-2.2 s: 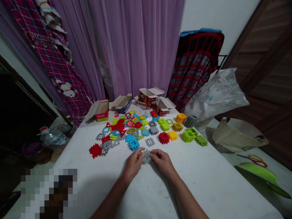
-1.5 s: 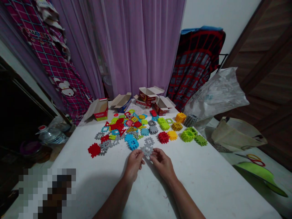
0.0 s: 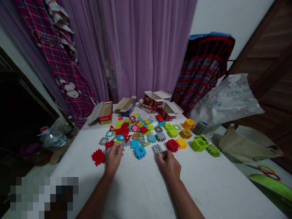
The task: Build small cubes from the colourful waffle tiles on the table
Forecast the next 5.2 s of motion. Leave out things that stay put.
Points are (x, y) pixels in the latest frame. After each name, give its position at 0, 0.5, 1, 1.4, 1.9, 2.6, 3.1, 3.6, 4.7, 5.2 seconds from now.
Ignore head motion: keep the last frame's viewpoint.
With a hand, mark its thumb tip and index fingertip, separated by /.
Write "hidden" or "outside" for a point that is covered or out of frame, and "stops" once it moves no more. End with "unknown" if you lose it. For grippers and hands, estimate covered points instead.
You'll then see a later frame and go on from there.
solid red waffle tile: hidden hidden hidden (146, 147) (155, 157) (184, 163) (188, 160) (187, 159) (189, 160) hidden
solid red waffle tile: (99, 157) (99, 157) (99, 157) (99, 157) (99, 157) (99, 157) (98, 157) (108, 151) (163, 166) (186, 158)
left hand: (123, 146)/(123, 146) (135, 125)/(136, 123) (129, 130)/(130, 129) (140, 149)/(142, 150) (149, 158)/(152, 159) (112, 156)/(113, 153) (96, 158)/(96, 154) (102, 153)/(103, 153) (152, 163)/(153, 164) (149, 164)/(151, 164)
right hand: (159, 154)/(162, 155) (163, 151)/(163, 156) (163, 152)/(163, 156) (160, 153)/(157, 154) (161, 156)/(159, 162) (190, 165)/(189, 166) (195, 162)/(194, 163) (196, 161)/(193, 161) (165, 173)/(169, 166) (185, 164)/(191, 160)

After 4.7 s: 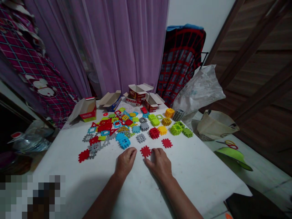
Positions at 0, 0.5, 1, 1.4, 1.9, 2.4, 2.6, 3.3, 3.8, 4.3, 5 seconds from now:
solid red waffle tile: (146, 151) (165, 142) (166, 142) (168, 139) (168, 140) (168, 140) (168, 140) (168, 140) (168, 140) hidden hidden
solid red waffle tile: (84, 156) (84, 156) (84, 156) (84, 156) (84, 156) (84, 156) (80, 158) (136, 150) (143, 149) (167, 138) (167, 138)
left hand: (135, 151)/(136, 151) (132, 152)/(134, 152) (132, 152)/(134, 152) (132, 152)/(134, 152) (99, 156)/(101, 154) (82, 163)/(82, 155) (80, 164)/(76, 153) (136, 154)/(131, 143) (143, 155)/(138, 142) (134, 158)/(133, 150) (132, 157)/(132, 149)
right hand: (147, 158)/(151, 151) (164, 147)/(169, 144) (166, 147)/(173, 144) (168, 143)/(173, 140) (167, 142)/(175, 139) (169, 142)/(175, 140) (171, 142)/(175, 140) (143, 156)/(142, 151) (149, 153)/(149, 150) (172, 140)/(173, 140) (167, 143)/(174, 139)

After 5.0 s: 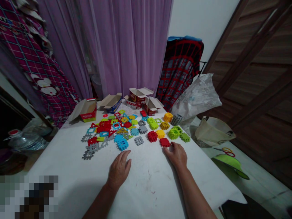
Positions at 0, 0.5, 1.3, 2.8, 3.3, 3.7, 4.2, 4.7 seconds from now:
left hand: (129, 159)/(130, 151) (129, 159)/(130, 151) (124, 157)/(126, 150) (89, 139)/(88, 139) (131, 152)/(134, 151) (128, 158)/(138, 154) (127, 159)/(133, 160) (128, 159)/(133, 160)
right hand: (165, 147)/(172, 143) (165, 146)/(170, 143) (164, 146)/(173, 142) (169, 145)/(172, 143) (170, 146)/(170, 143) (152, 157)/(151, 154) (144, 159)/(148, 154) (147, 158)/(149, 151)

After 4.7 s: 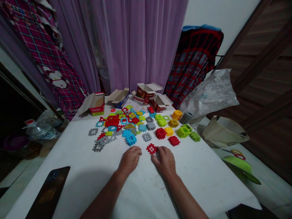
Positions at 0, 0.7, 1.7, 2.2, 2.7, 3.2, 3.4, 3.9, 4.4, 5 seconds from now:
red tile with window grid: (151, 149) (154, 147) (161, 138) (161, 132) stops
left hand: (136, 154)/(141, 156) (136, 154)/(142, 155) (136, 154)/(141, 155) (136, 153)/(141, 155) (136, 153)/(141, 155) (136, 153)/(141, 155) (136, 153)/(141, 155) (136, 153)/(141, 155) (120, 141)/(126, 140) (112, 124)/(111, 125)
right hand: (155, 154)/(156, 148) (152, 151)/(156, 147) (161, 143)/(165, 139) (162, 136)/(166, 133) (167, 142)/(165, 141) (161, 140)/(160, 140) (163, 142)/(161, 142) (164, 141)/(162, 139) (162, 144)/(161, 143) (160, 144)/(159, 143)

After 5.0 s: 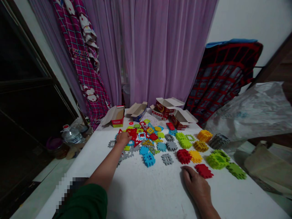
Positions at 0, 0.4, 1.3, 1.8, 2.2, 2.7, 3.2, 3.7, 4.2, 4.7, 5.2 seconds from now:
red tile with round hole: hidden (136, 143) (179, 173) (179, 173) (176, 170) (178, 169) (177, 169) (176, 164) (178, 163) (186, 154) (185, 153)
left hand: (131, 137)/(129, 138) (135, 140)/(134, 141) (168, 171)/(172, 167) (175, 170)/(175, 177) (176, 169)/(169, 168) (175, 168)/(171, 170) (175, 167)/(170, 170) (179, 168)/(172, 170) (183, 168)/(176, 169) (174, 173)/(171, 178) (174, 173)/(171, 178)
right hand: (185, 171)/(182, 169) (185, 170)/(182, 168) (184, 170)/(180, 168) (186, 172)/(182, 169) (186, 170)/(181, 168) (184, 170)/(181, 168) (184, 172)/(181, 166) (183, 172)/(184, 167) (182, 173)/(184, 168) (187, 159)/(191, 160) (186, 158)/(190, 158)

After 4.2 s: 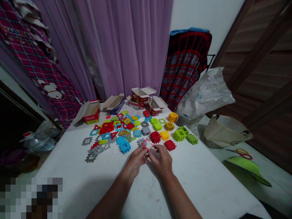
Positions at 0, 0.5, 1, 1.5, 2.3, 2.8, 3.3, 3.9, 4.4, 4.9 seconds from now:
red tile with round hole: (148, 145) (156, 136) (156, 135) (155, 136) (155, 136) (155, 136) (155, 136) (155, 136) hidden hidden
red tile with cut-out centre: hidden hidden hidden (104, 127) (107, 126) (103, 131) (139, 146) (142, 143) (155, 135) (155, 136)
left hand: (150, 148)/(147, 150) (144, 154)/(143, 158) (144, 153)/(143, 158) (113, 138)/(114, 139) (105, 128)/(105, 128) (111, 131)/(110, 135) (137, 148)/(135, 149) (141, 145)/(139, 146) (141, 158)/(141, 156) (139, 155)/(139, 155)
right hand: (151, 152)/(153, 147) (156, 139)/(160, 140) (156, 139)/(160, 139) (153, 145)/(152, 144) (148, 148)/(147, 147) (146, 149)/(145, 148) (144, 146)/(145, 144) (145, 151)/(147, 146) (156, 138)/(161, 137) (156, 138)/(161, 138)

